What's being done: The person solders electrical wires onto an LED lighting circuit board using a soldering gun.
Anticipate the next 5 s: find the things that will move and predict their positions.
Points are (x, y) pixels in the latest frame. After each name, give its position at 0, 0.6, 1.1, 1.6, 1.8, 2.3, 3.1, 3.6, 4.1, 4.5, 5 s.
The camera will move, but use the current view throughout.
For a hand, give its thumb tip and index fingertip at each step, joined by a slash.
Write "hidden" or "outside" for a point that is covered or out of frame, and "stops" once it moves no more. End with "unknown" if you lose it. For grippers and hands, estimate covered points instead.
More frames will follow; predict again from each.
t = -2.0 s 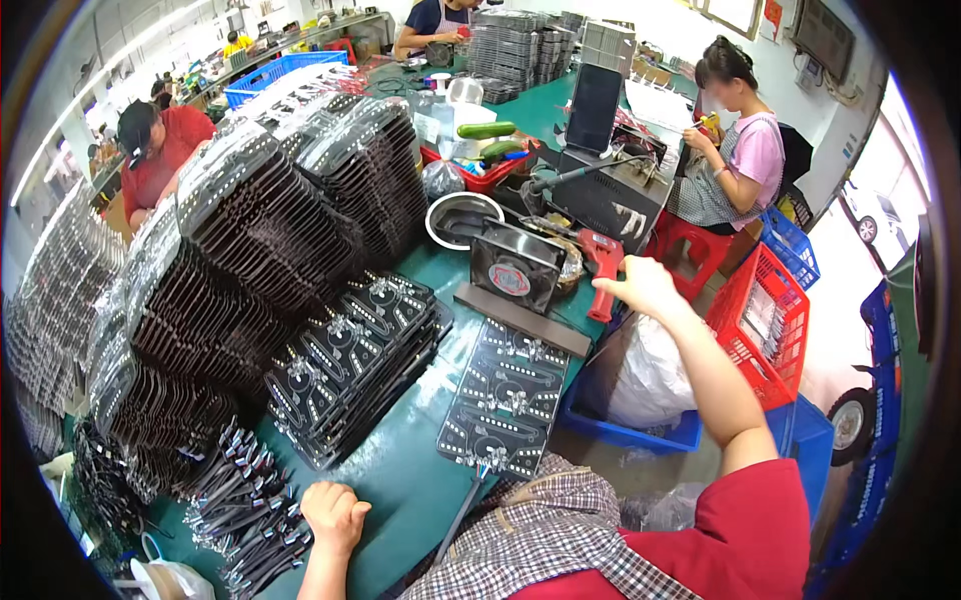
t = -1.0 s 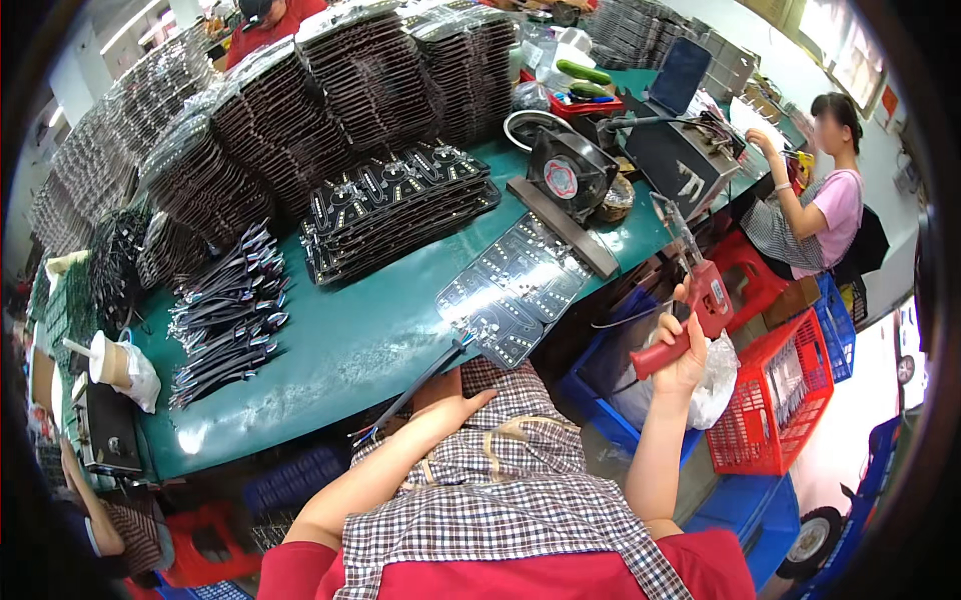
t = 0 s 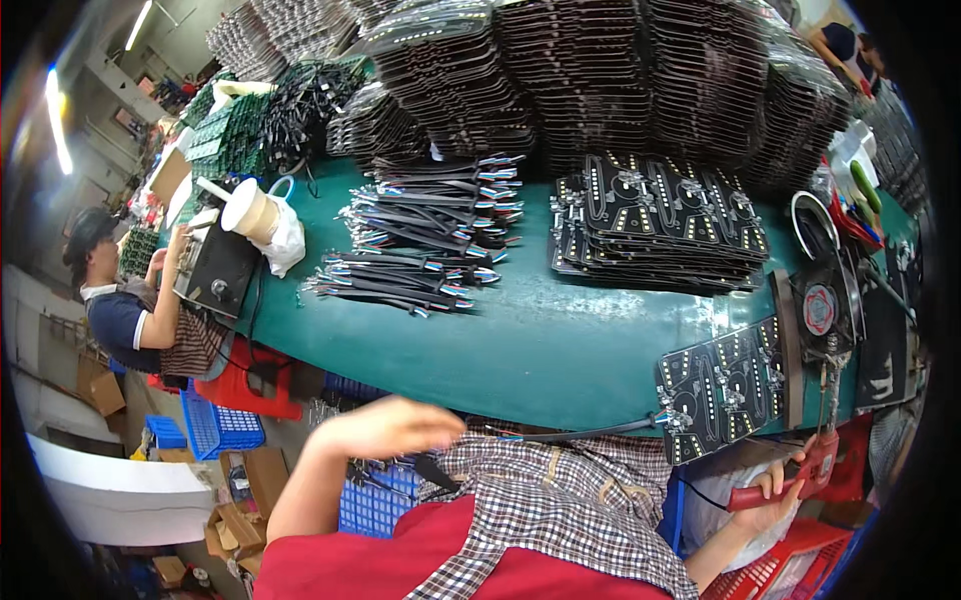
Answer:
red soldering gun: (818, 457) (816, 459) (809, 459) (735, 544) (735, 531) (732, 525) (717, 533) (714, 525) stops
black sleeved wire with colored leads: hidden hidden (548, 340) (565, 403) (565, 404) (566, 412) (564, 414) (560, 418) stops
left hand: (448, 442)/(458, 431) (400, 246)/(404, 235) (643, 381)/(679, 357) (680, 411)/(705, 389) (672, 412)/(711, 389) (680, 414)/(707, 393) stops
right hand: (798, 482)/(809, 443) (795, 483)/(804, 449) (781, 489)/(796, 455) (693, 551)/(706, 528) (698, 543)/(706, 517) (699, 537)/(714, 505) (674, 544)/(693, 517) (676, 535)/(715, 500) stops

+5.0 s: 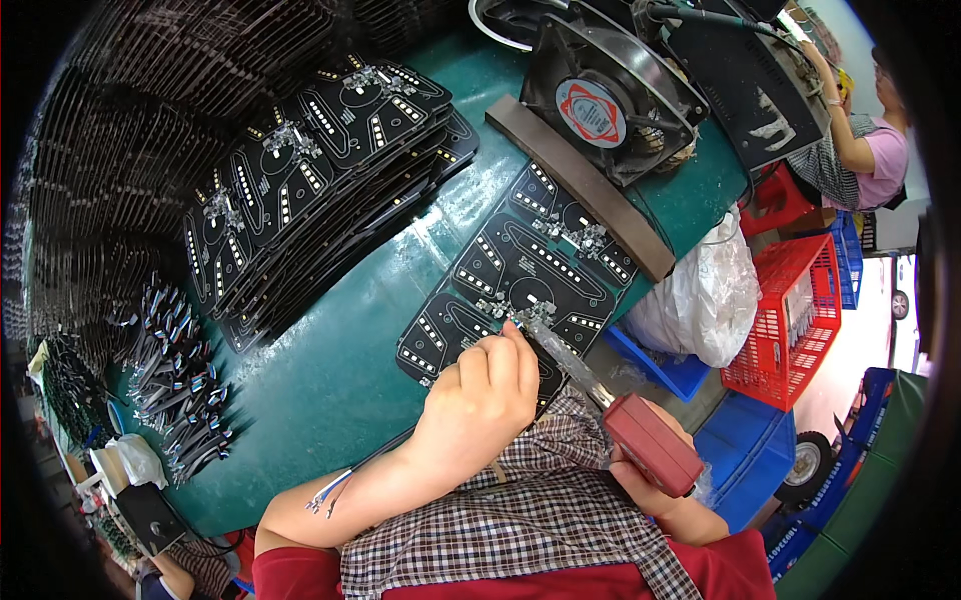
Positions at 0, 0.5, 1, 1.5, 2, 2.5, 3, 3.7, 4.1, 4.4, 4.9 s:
red soldering gun: (643, 433) (661, 432) (654, 434) (643, 437) (661, 441) (645, 438) (652, 435) (700, 389) (698, 397) (690, 405) (709, 392)
black sleeved wire with colored leads: (399, 438) (397, 442) (393, 432) (392, 433) (386, 428) (398, 429) (399, 422) (472, 382) stops
black sleeved wire with colored leads: hidden hidden hidden hidden hidden hidden hidden hidden hidden (97, 371) (376, 294)
left hand: (491, 363)/(504, 326) (489, 372)/(506, 325) (496, 371)/(504, 336) (497, 369)/(505, 334) (495, 372)/(511, 331) (496, 372)/(514, 330) (499, 374)/(519, 329) (219, 350)/(198, 321) (187, 349)/(160, 323) (106, 365)/(106, 354) (519, 289)/(531, 258)
right hand: (602, 472)/(623, 409) (612, 473)/(631, 415) (605, 474)/(629, 409) (597, 472)/(625, 409) (613, 478)/(633, 416) (600, 474)/(620, 417) (606, 475)/(626, 413) (670, 419)/(673, 385) (668, 426)/(674, 390) (652, 443)/(654, 394) (667, 436)/(671, 378)

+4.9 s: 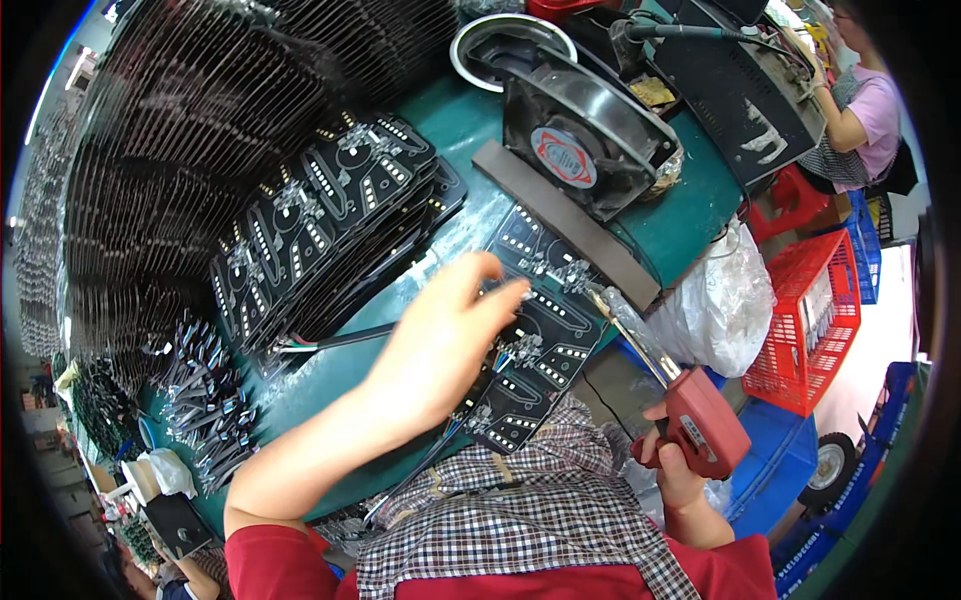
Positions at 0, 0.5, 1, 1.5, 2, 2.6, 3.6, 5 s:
red soldering gun: (700, 412) (689, 400) (684, 393) (677, 396) (685, 394) (684, 395) (678, 392) (714, 419)
black sleeved wire with colored leads: (381, 331) (433, 347) (433, 367) (436, 371) (438, 377) (413, 388) (420, 347) (399, 343)
left hand: (507, 323)/(518, 294) (525, 326)/(548, 282) (532, 327)/(546, 290) (535, 328)/(549, 289) (535, 330)/(549, 290) (538, 314)/(543, 293) (533, 312)/(543, 289) (527, 269)/(527, 261)
right hand: (656, 455)/(664, 399) (649, 440)/(656, 382) (646, 434)/(651, 377) (633, 437)/(650, 379) (647, 435)/(655, 376) (645, 436)/(656, 375) (638, 436)/(647, 374) (680, 455)/(688, 402)

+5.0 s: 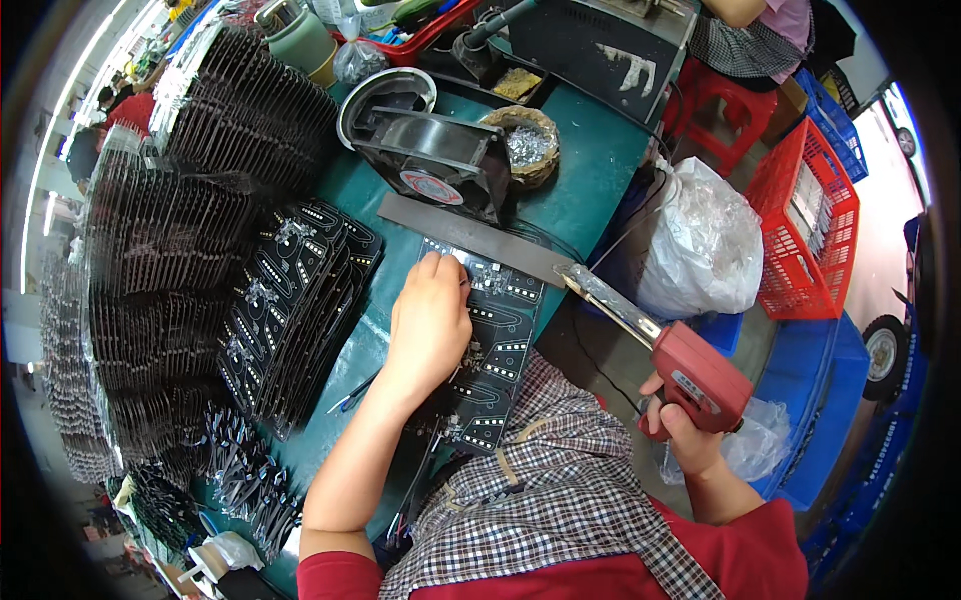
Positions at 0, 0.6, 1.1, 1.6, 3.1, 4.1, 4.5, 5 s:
red soldering gun: (691, 367) (691, 370) (687, 373) (674, 361) (647, 351) (639, 360) (651, 360) (649, 362)
black sleeved wire with colored leads: (369, 382) (368, 372) (365, 386) (375, 422) (403, 415) (395, 404) (397, 403) (403, 417)
left hand: (459, 288)/(456, 282) (459, 281)/(454, 279) (464, 292)/(460, 281) (458, 328)/(467, 298) (475, 339)/(477, 298) stops
right hand: (660, 414)/(660, 359) (663, 410)/(661, 371) (660, 415)/(659, 364) (648, 404)/(643, 364) (615, 405)/(616, 339) (612, 404)/(614, 341) (613, 411)/(618, 346) (614, 410)/(622, 341)

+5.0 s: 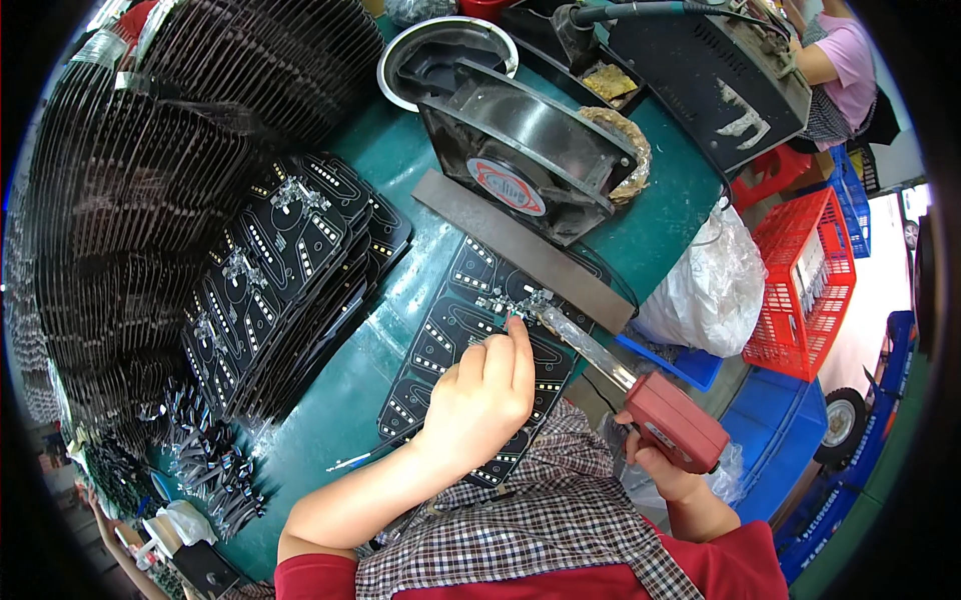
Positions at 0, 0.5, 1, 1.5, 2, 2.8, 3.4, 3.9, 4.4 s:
red soldering gun: (667, 414) (676, 413) (680, 419) (683, 417) (670, 412) (646, 417) (660, 421) (657, 416) (645, 422)
black sleeved wire with colored leads: (405, 439) (391, 424) (395, 422) (383, 440) (393, 445) (398, 454) stops
left hand: (500, 369)/(510, 322) (508, 337)/(503, 315) (510, 328)/(503, 317) (497, 363)/(514, 322) (502, 363)/(515, 319) (510, 359)/(513, 321) (512, 345)/(514, 321) (513, 353)/(523, 325) (513, 358)/(520, 323)
right hand: (624, 455)/(642, 386) (635, 457)/(643, 390) (638, 461)/(650, 391) (644, 463)/(652, 400) (628, 456)/(639, 389) (610, 448)/(630, 388) (616, 459)/(635, 400) (615, 453)/(633, 390) (609, 449)/(634, 392)

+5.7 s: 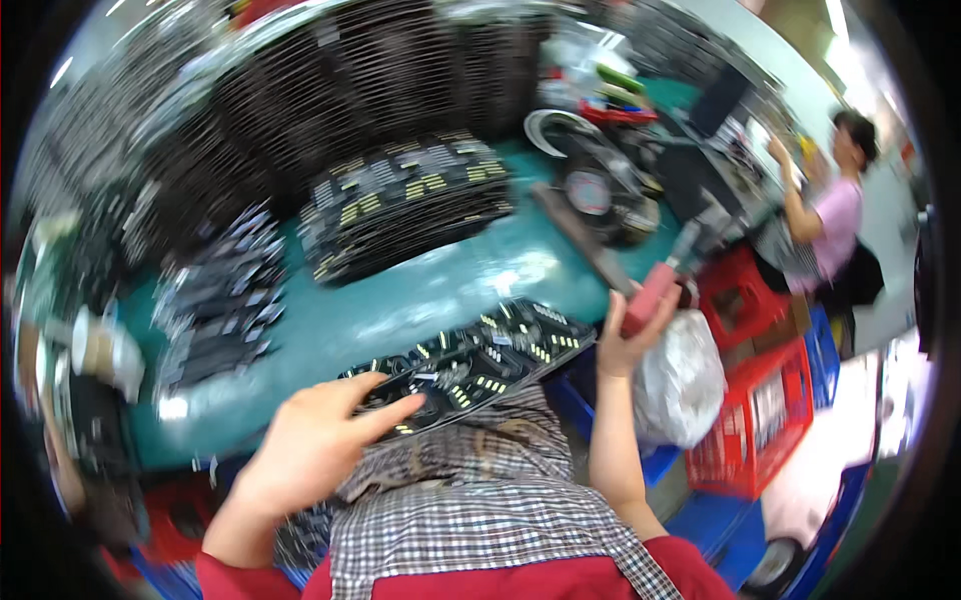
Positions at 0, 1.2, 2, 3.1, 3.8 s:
red soldering gun: (655, 288) (668, 289) (674, 284) (658, 305) (660, 302)
black LED circuit board: (463, 369) (286, 521) (287, 505) hidden hidden
black LED circuit board: (399, 177) (399, 177) (399, 177) (425, 182) (475, 349)
left hand: (366, 429)/(411, 402) (304, 519)/(285, 519) (303, 508)/(298, 529) (411, 239)/(413, 189) (468, 297)/(490, 308)
right hand: (621, 297)/(677, 290) (650, 273)/(694, 267) (654, 272)/(697, 259) (627, 305)/(678, 296) (632, 305)/(678, 293)

